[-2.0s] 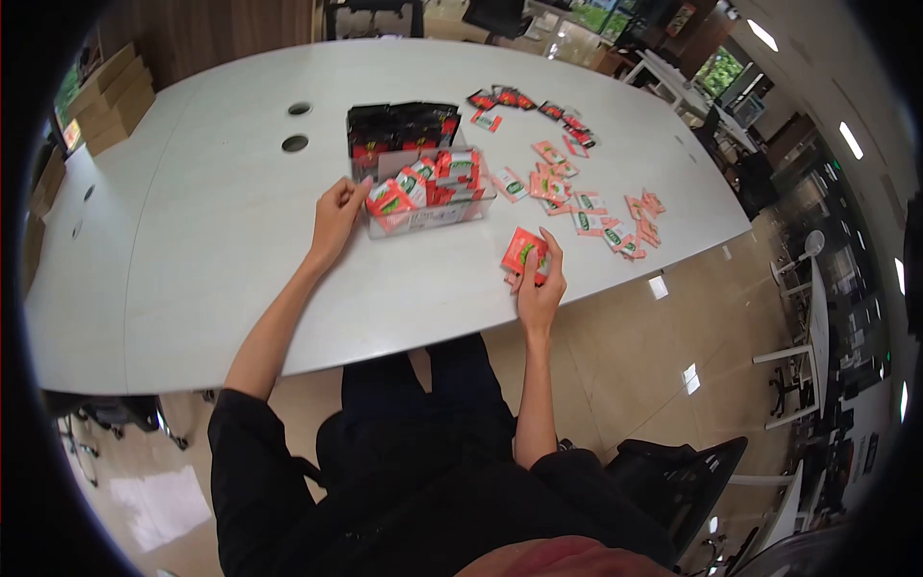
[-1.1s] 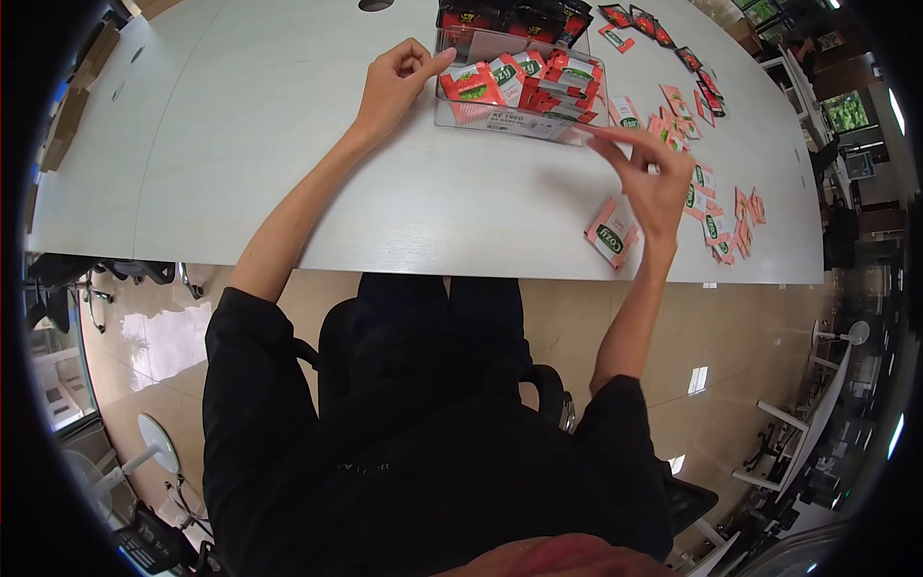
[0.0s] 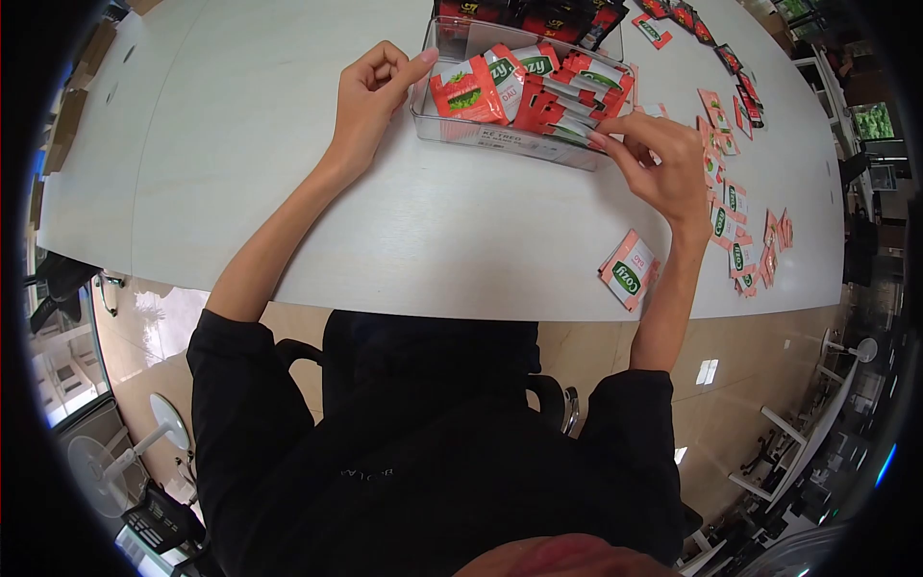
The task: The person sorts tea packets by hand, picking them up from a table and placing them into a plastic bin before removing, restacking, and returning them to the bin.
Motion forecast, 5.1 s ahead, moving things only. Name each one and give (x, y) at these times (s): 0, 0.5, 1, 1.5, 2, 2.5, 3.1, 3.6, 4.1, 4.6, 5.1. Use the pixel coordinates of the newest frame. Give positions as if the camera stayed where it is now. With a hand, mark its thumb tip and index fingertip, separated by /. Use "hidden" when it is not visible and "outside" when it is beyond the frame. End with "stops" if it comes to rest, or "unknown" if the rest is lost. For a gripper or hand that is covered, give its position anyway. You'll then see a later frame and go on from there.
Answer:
peach Cozy tea packet: (664, 146) (664, 146) (664, 146) (664, 146) (664, 146) (664, 146) (664, 146) (664, 146) (648, 161) (675, 114) (685, 135)
peach Cozy tea packet: (712, 108) (715, 106) (712, 103) (654, 101) (654, 116) stops
peach Cozy tea packet: hidden hidden hidden hidden hidden hidden (663, 140) (663, 135) (657, 114) (650, 92) (650, 92)
right hand: (601, 134)/(605, 129) (698, 98)/(713, 83) (723, 117)/(729, 102) (679, 108)/(689, 79) (658, 125)/(673, 86) (655, 137)/(667, 87) (683, 122)/(689, 83) (653, 143)/(660, 98) (648, 158)/(654, 99) (683, 122)/(682, 93) (686, 114)/(688, 88)

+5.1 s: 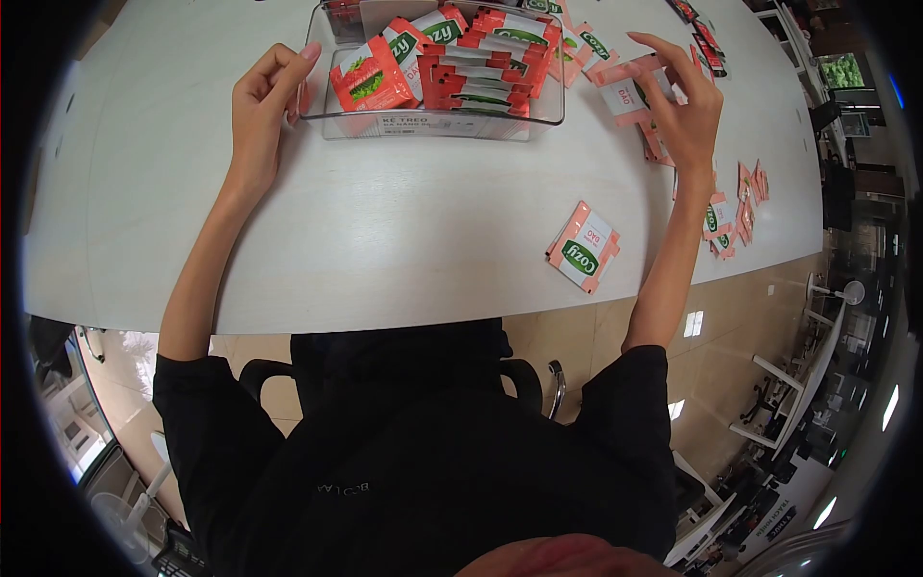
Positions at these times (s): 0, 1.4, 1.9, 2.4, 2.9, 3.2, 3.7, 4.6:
peach Cozy tea packet: (632, 87) (539, 68) outside (349, 58) (357, 56) (360, 55) (364, 55) (360, 64)
peach Cozy tea packet: (570, 53) hidden hidden hidden (585, 45) (631, 22) (604, 40) (598, 33)
peach Cozy tea packet: (594, 48) (594, 48) (594, 48) (594, 48) (576, 62) (607, 26) (595, 50) (573, 94)
right hand: (633, 64)/(632, 34) (587, 68)/(616, 36) outside outside (580, 58)/(603, 21) (625, 37)/(645, 3) (622, 41)/(618, 14) (618, 29)/outside

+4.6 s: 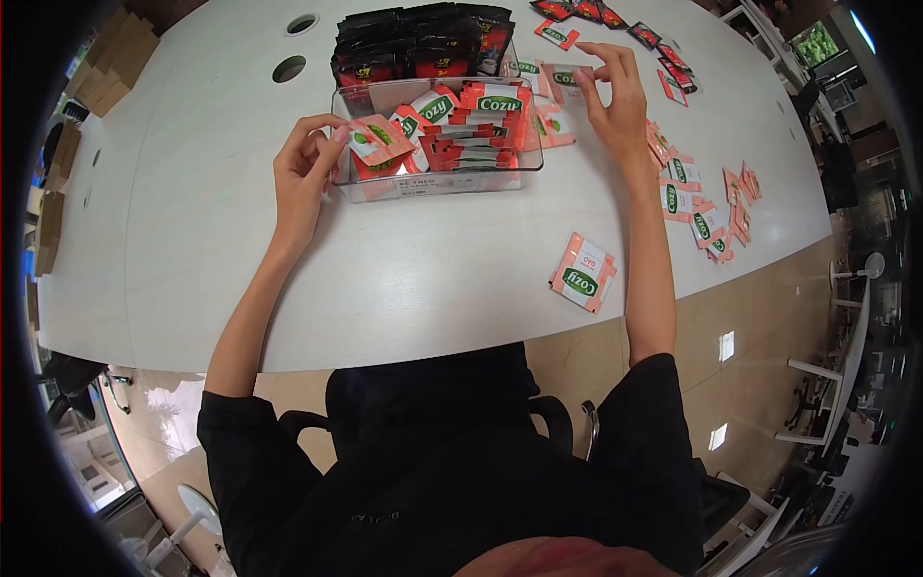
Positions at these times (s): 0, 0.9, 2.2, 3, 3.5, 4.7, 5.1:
peach Cozy tea packet: (568, 82) (581, 93) (589, 92) stops
right hand: (579, 76)/(579, 48) (587, 74)/(585, 56) (557, 94)/(552, 95) (564, 106)/(559, 93) (565, 106)/(560, 89) (517, 288)/(511, 282) (457, 329)/(438, 325)

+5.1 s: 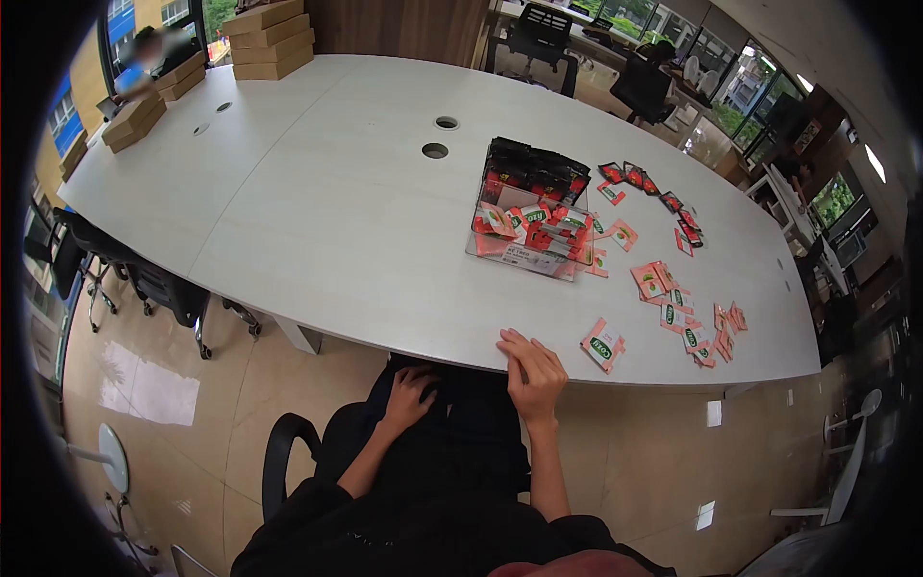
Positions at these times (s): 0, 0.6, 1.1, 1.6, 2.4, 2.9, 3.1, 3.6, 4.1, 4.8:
small stack of peach Cozy tea packets: (603, 345) (603, 345) (603, 345) (603, 345) (603, 345) (603, 345) (603, 345) (603, 345) (601, 345) (531, 322)
left hand: (435, 393)/(434, 378) (420, 329)/(431, 317) (420, 331)/(435, 320) (420, 332)/(435, 320) (453, 328)/(451, 289) (468, 312)/(463, 272) (470, 309)/(464, 267) (468, 310)/(464, 269) (470, 304)/(467, 270) (482, 316)/(487, 291)
right hand: (514, 353)/(504, 344) (515, 349)/(509, 334) (511, 351)/(507, 331) (510, 352)/(506, 332) (512, 349)/(512, 324) (511, 343)/(514, 318) (510, 344)/(512, 317) (508, 328)/(513, 304) (585, 336)/(599, 319) (536, 318)/(563, 295)

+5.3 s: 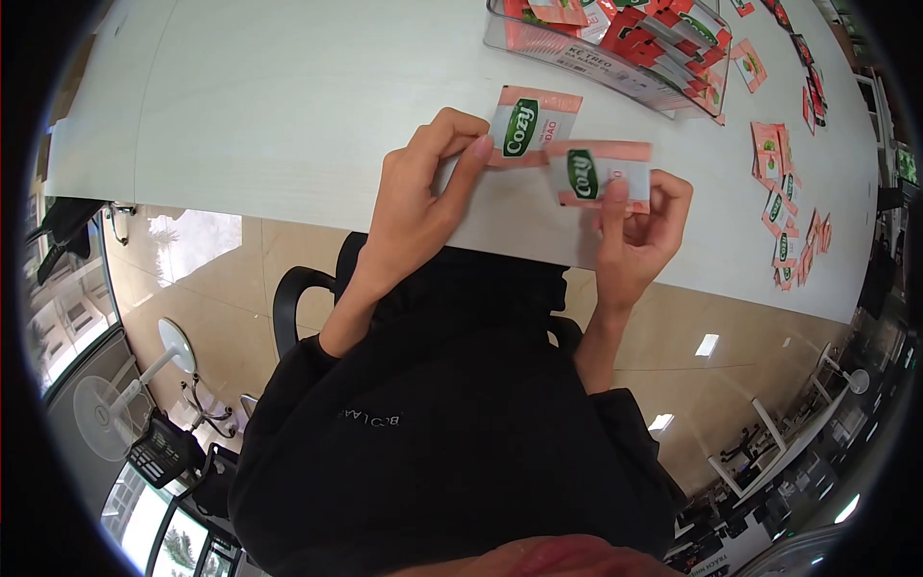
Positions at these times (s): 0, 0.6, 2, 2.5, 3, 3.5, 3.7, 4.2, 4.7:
small stack of peach Cozy tea packets: (534, 127) (549, 169) (523, 153) (523, 145) (508, 136) (545, 186) (550, 188) (545, 184) (522, 159)
peach Cozy tea packet: (767, 150) (767, 150) (692, 155) (635, 210) (548, 179) (552, 195) (555, 194) (548, 200) hidden
left hand: (486, 148)/(482, 141) (512, 192)/(517, 163) (502, 160)/(494, 125) (499, 152)/(496, 120) (489, 148)/(465, 104) (508, 193)/(515, 167) (503, 197)/(527, 175) (510, 190)/(543, 153) (501, 178)/(515, 151)
right hand: (598, 183)/(635, 167) (545, 188)/(592, 133) (691, 189)/(710, 168) (656, 216)/(662, 193) (578, 174)/(581, 151) (580, 198)/(598, 188) (581, 203)/(629, 189) (556, 192)/(568, 162) (621, 179)/(647, 144)

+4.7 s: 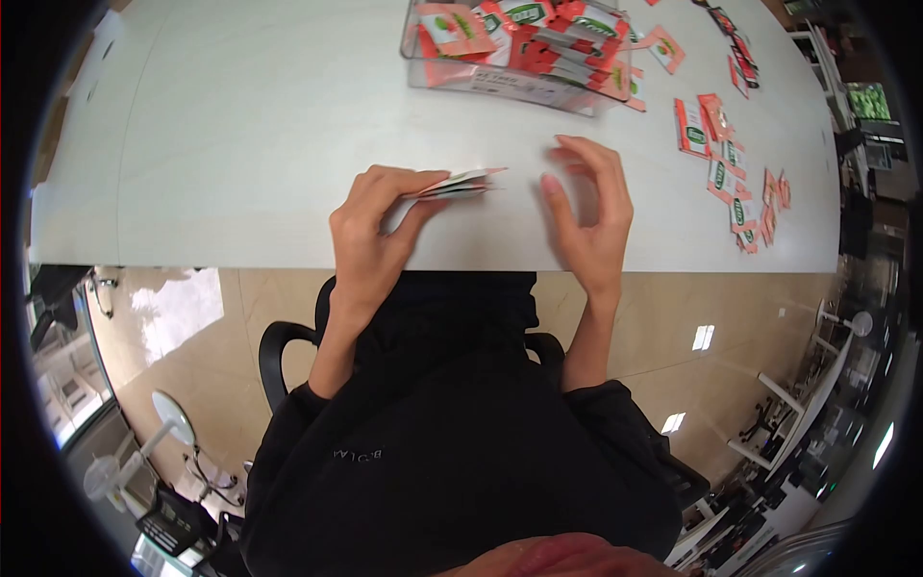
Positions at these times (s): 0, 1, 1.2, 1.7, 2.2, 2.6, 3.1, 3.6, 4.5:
small stack of peach Cozy tea packets: (456, 183) (450, 187) (451, 186) (442, 187) (432, 181) (429, 182) (427, 181) (435, 178) (429, 159)
red Cozy tea packet: (692, 128) (629, 185) stops
left hand: (437, 201)/(442, 174) (443, 202)/(432, 184) (444, 202)/(430, 183) (437, 202)/(416, 186) (428, 198)/(405, 186) (427, 198)/(404, 186) (426, 199)/(403, 186) (428, 194)/(405, 183) (415, 176)/(403, 156)
right hand: (545, 180)/(560, 142) (630, 196)/(638, 181) (458, 364)/(447, 366) outside/(282, 573) outside/(293, 571) outside/(309, 571) (352, 574)/(337, 565) (424, 537)/(406, 532) (629, 89)/(654, 86)

